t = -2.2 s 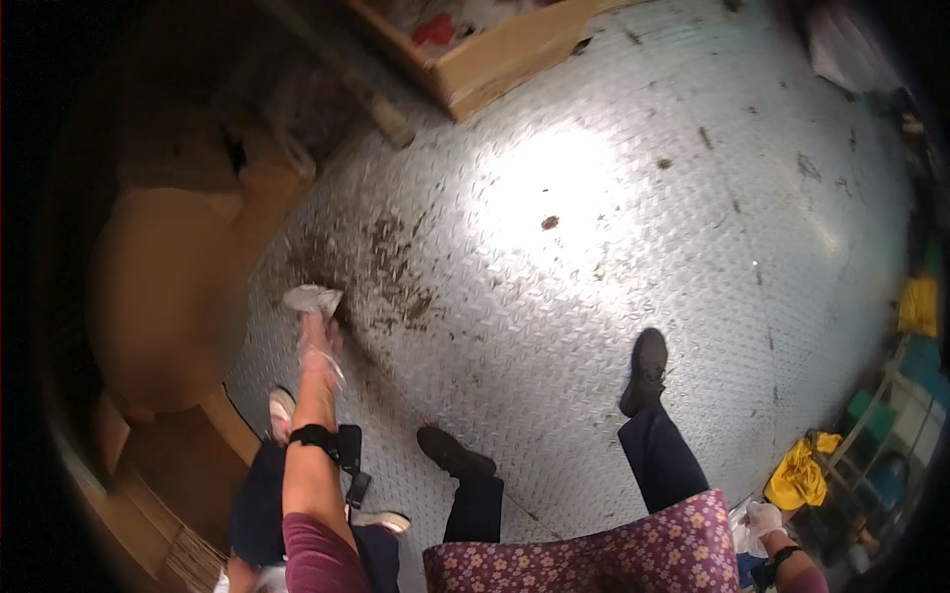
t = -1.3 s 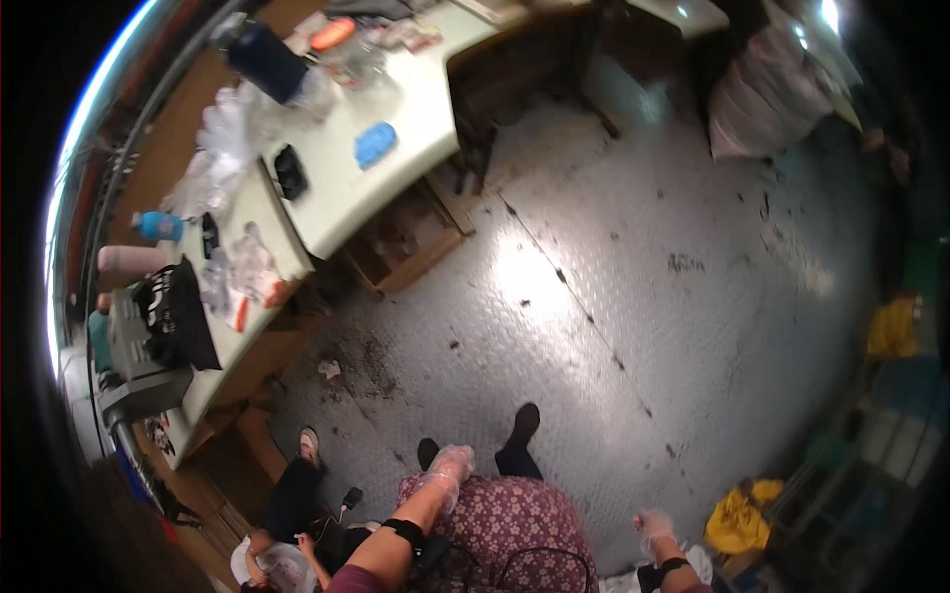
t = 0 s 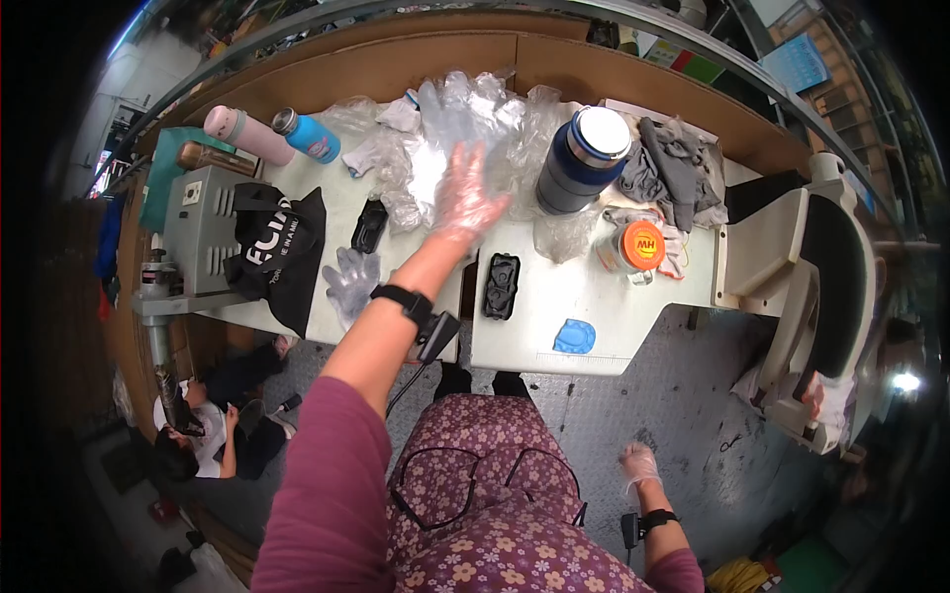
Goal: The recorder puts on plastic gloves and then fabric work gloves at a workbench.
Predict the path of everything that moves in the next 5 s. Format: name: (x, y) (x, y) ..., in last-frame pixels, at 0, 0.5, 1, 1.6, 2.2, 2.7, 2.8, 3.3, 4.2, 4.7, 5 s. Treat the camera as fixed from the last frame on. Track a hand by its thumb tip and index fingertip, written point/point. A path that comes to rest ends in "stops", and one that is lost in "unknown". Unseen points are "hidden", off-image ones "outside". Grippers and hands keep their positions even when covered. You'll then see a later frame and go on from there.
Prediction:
pack of clear plastic gloves: (453, 130) (455, 121) (399, 82) (476, 110) (497, 120) (483, 144) stops
soiled orange-cuffed work glove: (411, 320) (411, 320) (411, 320) (411, 320) (411, 320) (411, 320) (411, 320) (411, 320) (412, 312) (410, 327) (480, 361)
left hand: (502, 198)/(483, 147) (471, 152)/(463, 139) (388, 99)/(380, 85) (446, 129)/(439, 114) (490, 180)/(474, 136) (395, 182)/(392, 155) (412, 184)/(411, 157) (369, 157)/(369, 134) (411, 343)/(413, 325) (389, 323)/(400, 305) (467, 398)/(487, 366)
right hand: (620, 455)/(621, 456) (616, 465)/(619, 464) (595, 464)/(599, 462) (597, 477)/(602, 481) (595, 467)/(598, 467) (604, 461)/(609, 461) (608, 457)/(613, 457) (609, 457)/(614, 457) (588, 426)/(610, 427) (515, 392)/(509, 377) (480, 386)/(483, 380)

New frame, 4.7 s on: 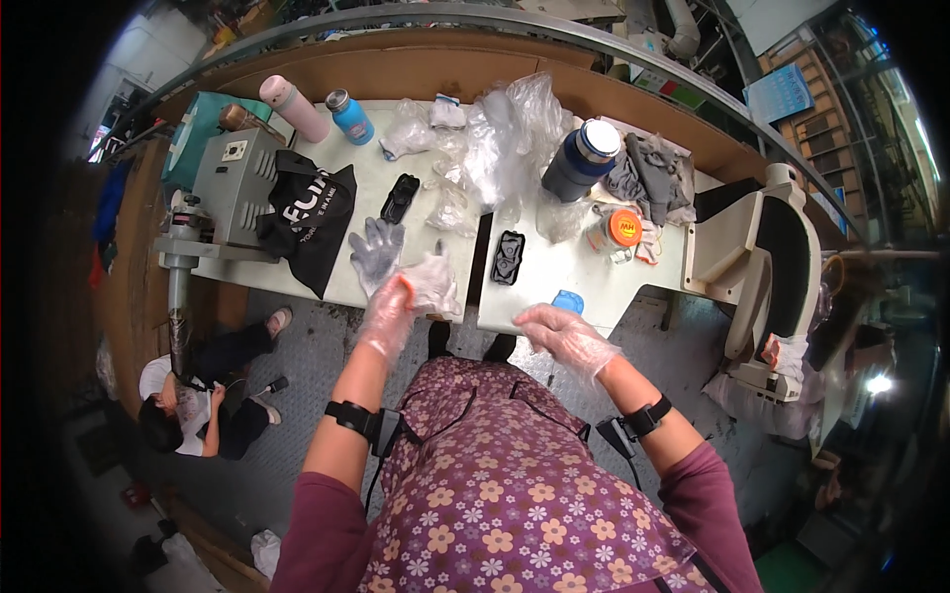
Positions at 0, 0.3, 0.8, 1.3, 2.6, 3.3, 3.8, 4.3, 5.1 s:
soiled orange-cuffed work glove: (432, 285) (494, 310) (457, 286) (440, 315) (485, 308) hidden hidden hidden hidden
gray-palmed work glove: (377, 255) (377, 255) (364, 256) (350, 288) (385, 280) (405, 289) (389, 297) (390, 302) (439, 281)
left hand: (417, 278)/(425, 266) (485, 338)/(501, 313) (395, 273)/(385, 275) (437, 299)/(439, 274) (442, 280)/(452, 276) (423, 277)/(444, 259) (426, 283)/(426, 274) (435, 292)/(431, 295) (452, 288)/(455, 277)
right hand: (525, 333)/(518, 325) (497, 327)/(496, 327) (478, 306)/(491, 297) (457, 266)/(426, 277) (479, 308)/(491, 314) (437, 286)/(444, 295) (438, 279)/(440, 294) (440, 275)/(441, 305) (450, 307)/(458, 308)

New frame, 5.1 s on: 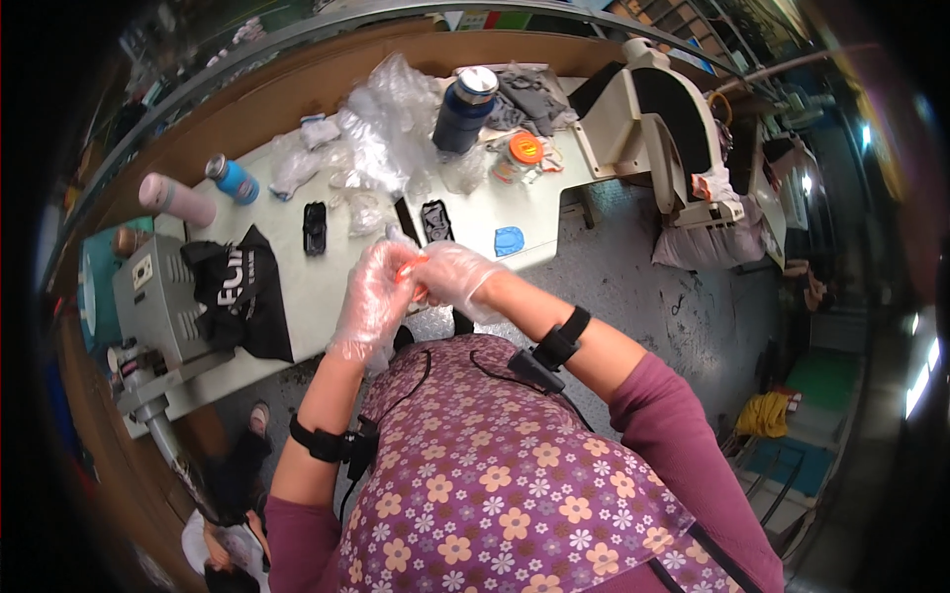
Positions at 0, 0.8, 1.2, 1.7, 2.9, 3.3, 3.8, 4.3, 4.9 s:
soiled orange-cuffed work glove: hidden hidden hidden hidden hidden (388, 271) (388, 271) (395, 278) (340, 277)
gray-palmed work glove: (408, 262) (430, 212) (379, 197) (375, 206) hidden hidden hidden hidden hidden
left hand: (414, 269)/(412, 259) (391, 265)/(394, 270) (396, 204)/(407, 177) (403, 182)/(418, 217) (288, 225)/(322, 206) (347, 215)/(371, 199) (336, 298)/(334, 297) (384, 287)/(382, 277) (340, 289)/(351, 275)
right hand: (417, 291)/(424, 289) (424, 262)/(428, 195) (406, 293)/(409, 283) (364, 284)/(371, 273) (392, 292)/(404, 284) (407, 347)/(420, 335) (514, 304)/(544, 324) (558, 308)/(570, 339) (551, 302)/(562, 338)

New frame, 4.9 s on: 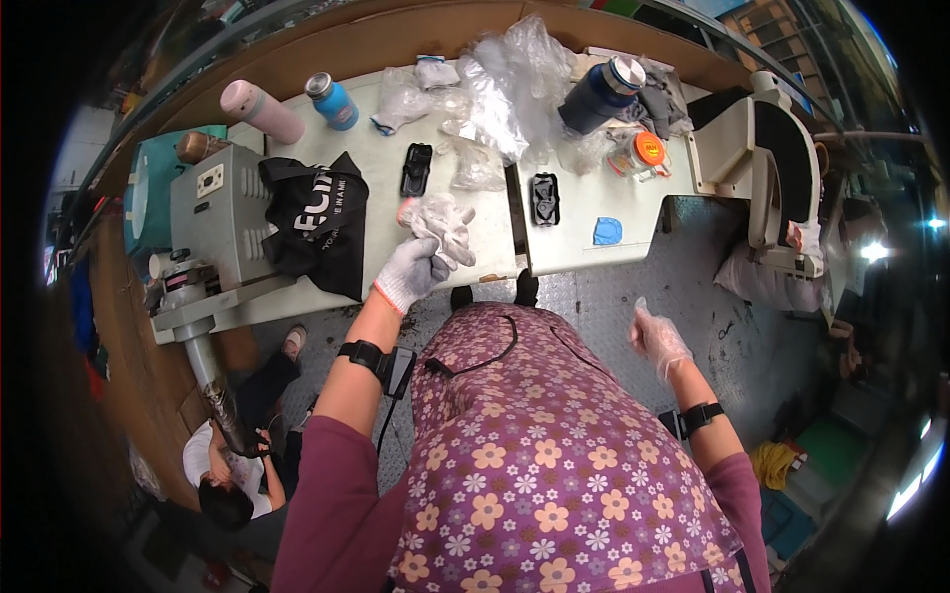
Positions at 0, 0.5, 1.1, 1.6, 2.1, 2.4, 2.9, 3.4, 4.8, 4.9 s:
white knit work glove: hidden hidden hidden (819, 241) (826, 246) (838, 248) (805, 241) stops
cream orange-cuffed work glove: (661, 158) (661, 158) (661, 158) (661, 158) (661, 158) (661, 158) (661, 158) (661, 158) (703, 174) (703, 177)
left hand: (434, 239)/(447, 227) (423, 258)/(431, 233) (429, 246)/(425, 248) (432, 255)/(419, 263) (432, 283)/(424, 291) (457, 282)/(445, 284) (511, 278)/(492, 276) (515, 207)/(501, 203) (596, 216)/(595, 215) (603, 219)/(603, 218)
right hand: (639, 305)/(640, 341) (640, 320)/(637, 351) (669, 323)/(662, 343) (793, 242)/(806, 243) (845, 246)/(838, 248) (864, 263)/(862, 256) (812, 241)/(815, 240) (751, 241)/(746, 241) (720, 170)/(712, 166) (716, 170)/(707, 166)

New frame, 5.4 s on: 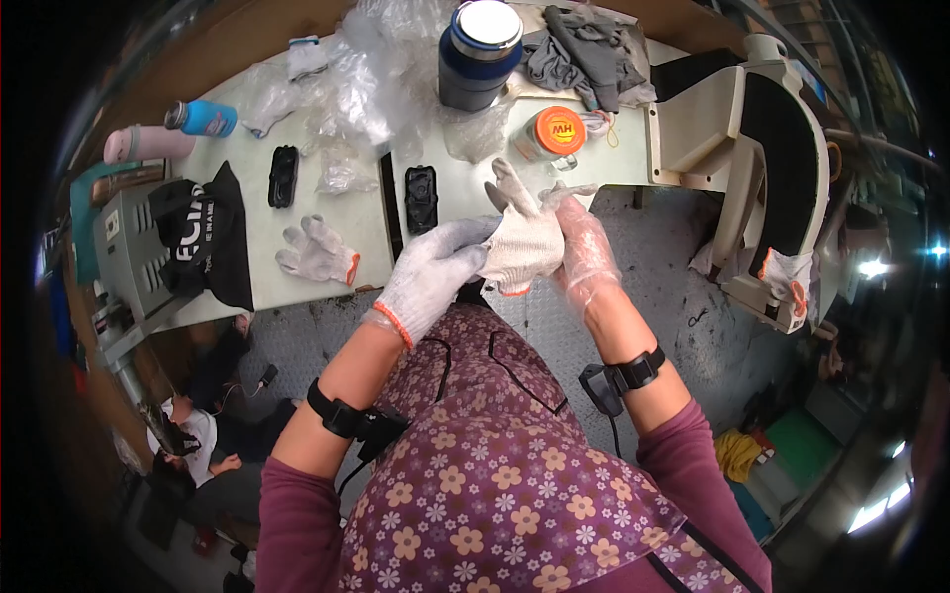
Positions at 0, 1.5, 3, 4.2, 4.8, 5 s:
cream orange-cuffed work glove: (524, 237) (418, 266) (338, 256) (388, 278) (418, 287) (422, 317)
left hand: (481, 252)/(494, 232) (419, 297)/(416, 261) (351, 268)/(356, 261) (390, 278)/(393, 261) (400, 306)/(403, 293) (412, 324)/(414, 313)
right hand: (559, 198)/(541, 194) (466, 213)/(467, 200) (363, 253)/(371, 258) (383, 270)/(397, 259) (483, 346)/(476, 334) (523, 399)/(519, 391)

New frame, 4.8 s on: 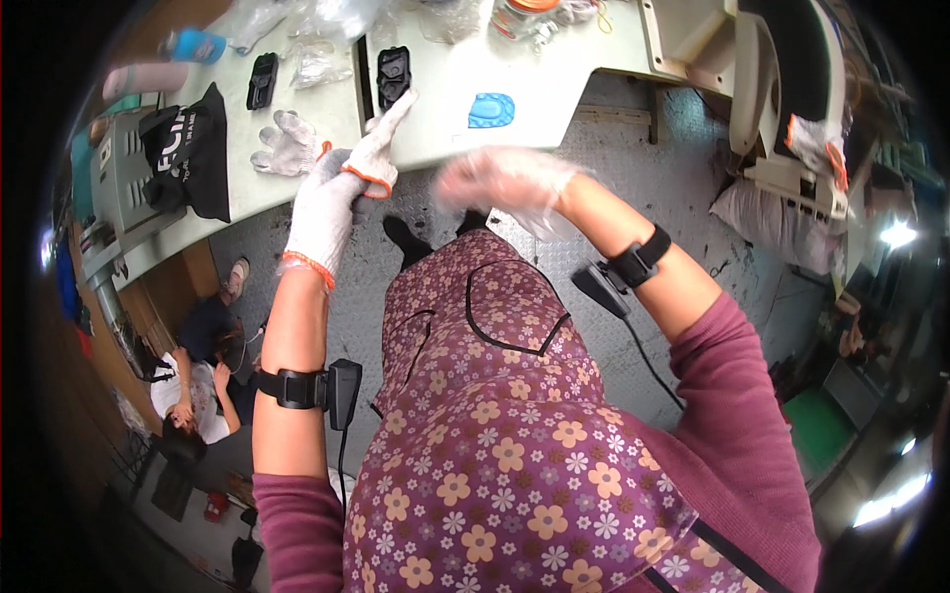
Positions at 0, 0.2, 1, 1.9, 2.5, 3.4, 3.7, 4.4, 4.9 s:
pack of clear plastic gloves: (344, 15) (344, 15) (344, 15) (344, 15) (344, 15) (344, 15) (344, 15) (344, 15) outside
cream orange-cuffed work glove: (377, 148) (381, 181) (321, 312) (262, 324) (269, 310) hidden hidden hidden hidden
left hand: (357, 172)/(365, 163) (371, 193)/(378, 187) (335, 338)/(338, 327) (252, 359)/(265, 345) (280, 324)/(280, 312) (293, 305)/(281, 283) (461, 274)/(463, 248) (449, 316)/(458, 288) (392, 15)/outside
right hand: (452, 215)/(448, 208) (514, 306)/(511, 298) (345, 333)/(358, 330) (284, 297)/(284, 304) (260, 310)/(267, 310) (232, 314)/(197, 272) (551, 126)/(491, 34) (612, 115)/(594, 109) (527, 147)/(489, 134)

